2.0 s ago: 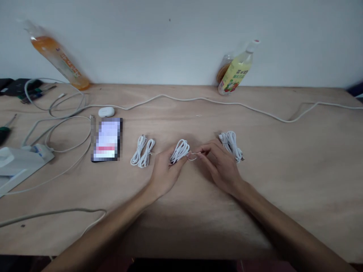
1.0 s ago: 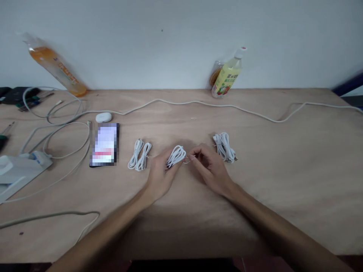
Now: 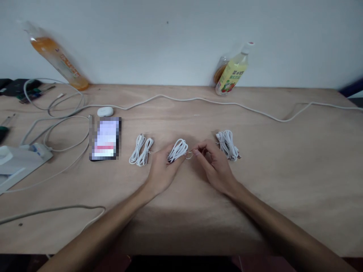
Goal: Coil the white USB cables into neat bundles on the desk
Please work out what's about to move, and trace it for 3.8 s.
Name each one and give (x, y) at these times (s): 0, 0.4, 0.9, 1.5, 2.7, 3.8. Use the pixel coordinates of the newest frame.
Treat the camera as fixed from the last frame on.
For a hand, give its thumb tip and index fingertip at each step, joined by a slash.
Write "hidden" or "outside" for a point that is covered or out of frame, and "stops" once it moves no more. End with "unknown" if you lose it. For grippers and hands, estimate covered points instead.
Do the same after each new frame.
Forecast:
white twist tie: (190, 154) (189, 155) (189, 154) (189, 156) (186, 161) (186, 159)
right hand: (194, 150)/(191, 154) (193, 151)/(191, 156) (191, 150)/(192, 155) (191, 153)/(189, 155) (191, 157)/(185, 159) (189, 156)/(185, 156)

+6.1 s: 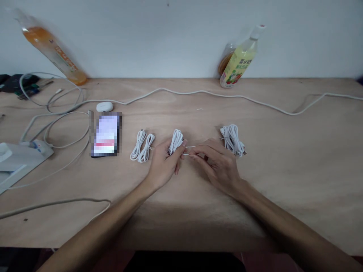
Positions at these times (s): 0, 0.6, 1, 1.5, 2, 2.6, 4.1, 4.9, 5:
white USB cable: (176, 141) (174, 140) (178, 143) (180, 145) (172, 139) (171, 138) (192, 150) stops
white twist tie: (189, 151) (189, 150) (190, 149) (188, 154) (190, 144) (193, 146) hidden hidden hidden
left hand: (191, 139)/(182, 153) (191, 141)/(182, 152) (189, 145)/(184, 153) (178, 148)/(183, 151) (187, 140)/(185, 149) (188, 138)/(183, 148) (199, 153)/(189, 144) (192, 145)/(187, 142) (191, 144)/(185, 141)
right hand: (192, 152)/(187, 157) (195, 151)/(188, 154) (196, 150)/(188, 152) (194, 153)/(187, 155) (196, 142)/(194, 140) (193, 142)/(196, 152) (198, 147)/(201, 142) (196, 147)/(203, 146) (197, 147)/(204, 147)

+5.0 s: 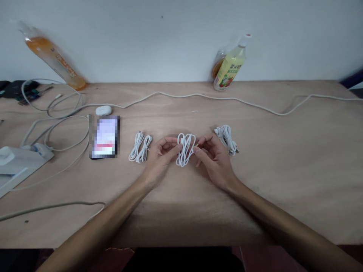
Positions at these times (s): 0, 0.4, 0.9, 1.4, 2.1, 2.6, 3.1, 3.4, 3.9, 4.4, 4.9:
white USB cable: (185, 149) (185, 148) (182, 145) (184, 144) (187, 146) (189, 150) (189, 152) (194, 149) (194, 152) (196, 153) (193, 150)
white twist tie: hidden hidden (197, 142) (205, 142) hidden hidden hidden hidden hidden hidden hidden
left hand: (186, 144)/(181, 142) (188, 147)/(178, 143) (184, 143)/(175, 142) (180, 139)/(180, 143) (196, 155)/(187, 142) (199, 158)/(189, 144) (192, 159)/(193, 146) (187, 149)/(183, 134) (188, 146)/(187, 134) (188, 145)/(191, 142) (181, 138)/(177, 146)
right hand: (191, 147)/(198, 147) (190, 146)/(195, 146) (191, 144)/(193, 145) (193, 141)/(192, 146) (193, 142)/(191, 144) (192, 144)/(188, 145) (183, 158)/(184, 146) (194, 151)/(188, 146) (191, 146)/(189, 144) (195, 143)/(190, 143) (196, 143)/(196, 145)

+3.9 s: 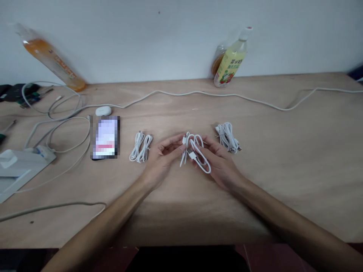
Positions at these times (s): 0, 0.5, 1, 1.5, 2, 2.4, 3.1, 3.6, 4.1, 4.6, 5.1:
white USB cable: (195, 151) (197, 152) (194, 149) (190, 147) (185, 145) (188, 148) (191, 149) (191, 151) (190, 153) (189, 151) (188, 148)
left hand: (189, 145)/(187, 133) (189, 144)/(191, 141) (181, 137)/(178, 145) (176, 133)/(173, 143) (172, 131)/(171, 141) (178, 135)/(180, 145) (188, 142)/(193, 145) (190, 143)/(196, 147) (190, 146)/(188, 146) (189, 146)/(184, 144) (186, 143)/(182, 143)
right hand: (191, 145)/(190, 142) (196, 142)/(190, 142) (196, 142)/(196, 143) (192, 150)/(199, 141) (193, 148)/(193, 149) (194, 142)/(194, 157) (196, 141)/(193, 158) (198, 140)/(196, 156) (194, 144)/(185, 149) (193, 147)/(186, 154) (199, 142)/(190, 147)

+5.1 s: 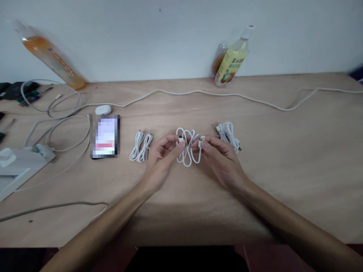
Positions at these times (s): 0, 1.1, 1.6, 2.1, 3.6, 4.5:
left hand: (187, 142)/(183, 142) (192, 147)/(183, 151) (189, 145)/(183, 150) (191, 146)/(185, 150) stops
right hand: (200, 141)/(191, 146) (191, 145)/(191, 158) (190, 147)/(189, 159) stops

